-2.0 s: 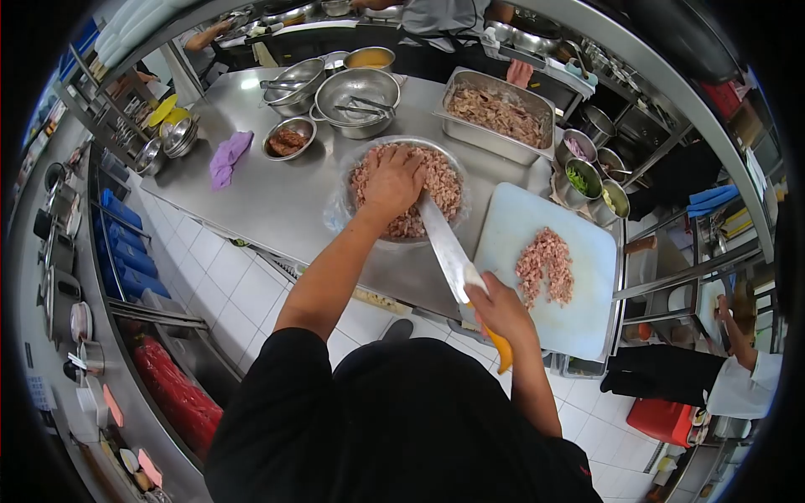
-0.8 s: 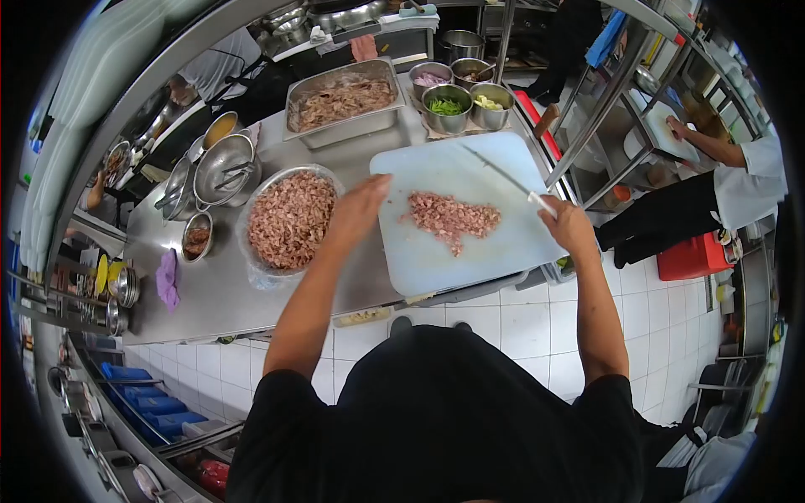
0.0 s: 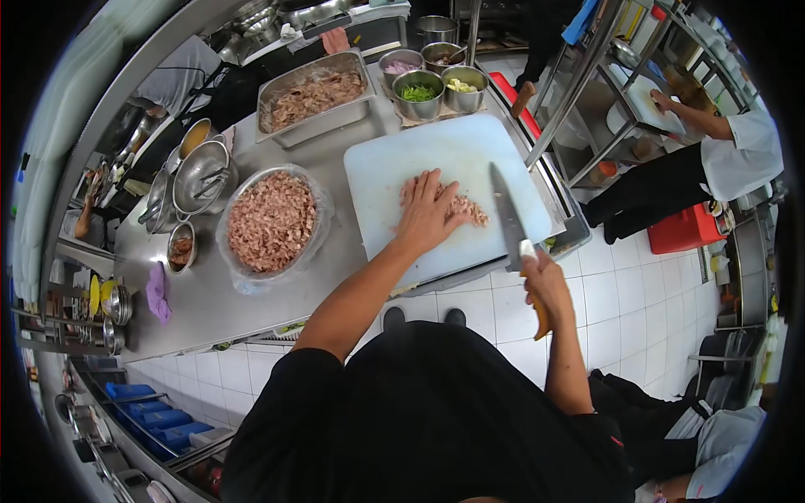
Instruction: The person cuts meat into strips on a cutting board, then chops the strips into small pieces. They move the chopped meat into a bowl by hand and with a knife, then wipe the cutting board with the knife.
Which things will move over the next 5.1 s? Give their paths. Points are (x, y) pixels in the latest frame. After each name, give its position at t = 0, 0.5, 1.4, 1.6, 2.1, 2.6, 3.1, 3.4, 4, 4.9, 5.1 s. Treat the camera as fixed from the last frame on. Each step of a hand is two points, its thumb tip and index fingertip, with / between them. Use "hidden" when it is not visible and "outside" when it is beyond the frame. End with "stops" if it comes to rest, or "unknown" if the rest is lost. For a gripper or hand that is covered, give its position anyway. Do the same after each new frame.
large knife with yellow handle: (519, 244) (456, 247) (318, 260) (374, 245) (497, 195) (462, 186) (514, 224) (527, 240) (492, 246) (419, 252) (350, 241)
small pile of chopped meat: (453, 205) (425, 192) (409, 195) (409, 195) (409, 195) (415, 194) (417, 216) (417, 216) (417, 216) (395, 208) (312, 197)
left hand: (467, 228)/(454, 185) (454, 201)/(454, 194) (259, 196)/(252, 189) (266, 200)/(255, 188) (228, 180)/(222, 165) (237, 186)/(235, 174) (245, 173)/(243, 171) (253, 171)/(259, 171) (429, 254)/(416, 209) (397, 202)/(395, 178) (310, 185)/(302, 159)
right hand: (527, 257)/(527, 265) (457, 259)/(461, 269) (318, 256)/(335, 261) (381, 253)/(393, 255) (509, 214)/(516, 207) (487, 208)/(486, 188) (537, 240)/(533, 233) (547, 257)/(544, 259) (514, 260)/(514, 253) (428, 269)/(430, 245) (369, 262)/(369, 233)

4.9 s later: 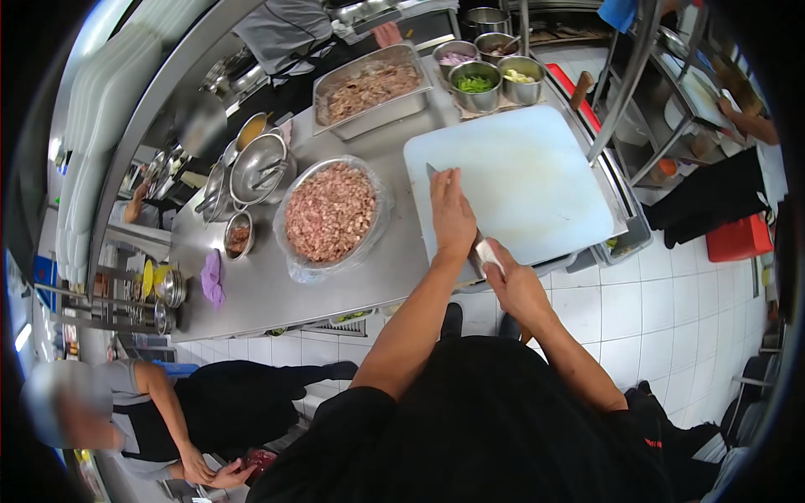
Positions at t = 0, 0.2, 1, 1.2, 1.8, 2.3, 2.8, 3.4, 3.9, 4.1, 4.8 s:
large knife with yellow handle: (479, 248) (408, 233) (548, 187) (548, 184) (553, 184) stops
small pile of chopped meat: (455, 201) (371, 189) hidden hidden hidden hidden hidden hidden hidden hidden hidden
left hand: (457, 195)/(456, 170) (368, 176)/(359, 150) (311, 162)/(301, 145) (378, 167)/(378, 154) (407, 178)/(403, 178) (408, 189)/(404, 191) (453, 192)/(452, 190) (336, 171)/(332, 166) (382, 188)/(385, 185) (391, 203)/(388, 204) (407, 230)/(405, 230)
right hand: (487, 266)/(490, 241) (427, 256)/(428, 225) (565, 211)/(572, 205) stops

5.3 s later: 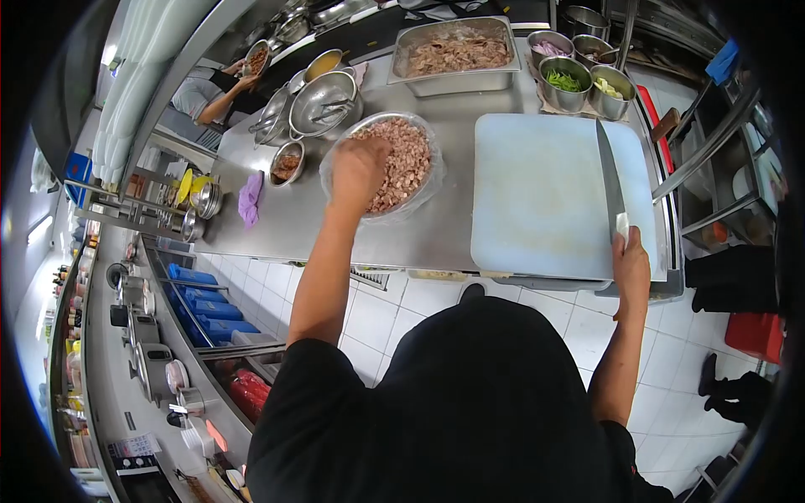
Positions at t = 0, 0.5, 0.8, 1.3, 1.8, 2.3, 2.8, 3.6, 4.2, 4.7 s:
large knife with yellow handle: (616, 207) (617, 209) (618, 208) (618, 207) (616, 208) (640, 206) (577, 214) (539, 165) (539, 171) (540, 192)
left hand: (389, 155)/(391, 153) (455, 201)/(455, 195) (453, 220)/(457, 214) (423, 185)/(425, 184) (477, 206)/(462, 209) (405, 167)/(399, 165) (369, 196)/(373, 194) (393, 220)/(397, 230) stops
right hand: (620, 236)/(627, 236) (620, 235)/(629, 237) (621, 234)/(628, 236) (621, 236)/(628, 237) (620, 233)/(627, 233) (648, 224)/(654, 217) (603, 226)/(603, 210) (563, 169)/(564, 158) (560, 176)/(560, 168) (565, 192)/(565, 180)

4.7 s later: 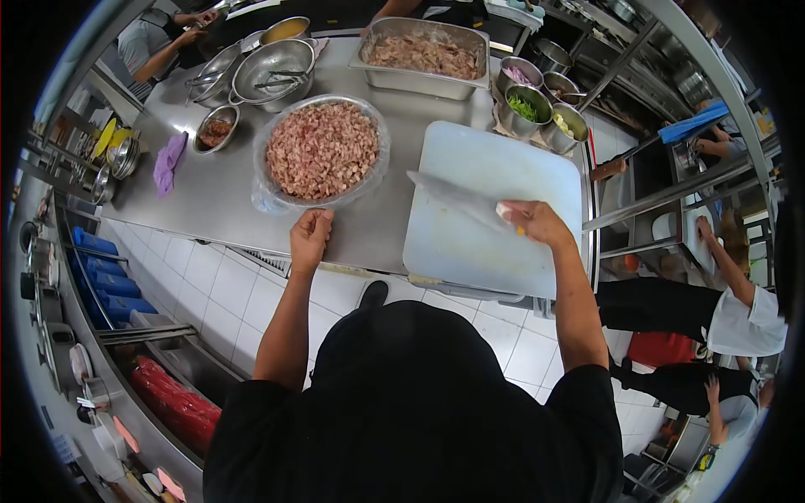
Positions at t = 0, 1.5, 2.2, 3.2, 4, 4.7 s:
large knife with yellow handle: (481, 207) (483, 229) (491, 233) (560, 210) (573, 226) (536, 258)
left hand: (328, 211)/(330, 218) (328, 323)/(318, 315) (352, 224)/(349, 212) stops
right hand: (507, 212)/(506, 200) (519, 228)/(517, 216) (527, 232)/(524, 220) (559, 226)/(558, 215) (575, 244)/(576, 235) (557, 275)/(555, 263)

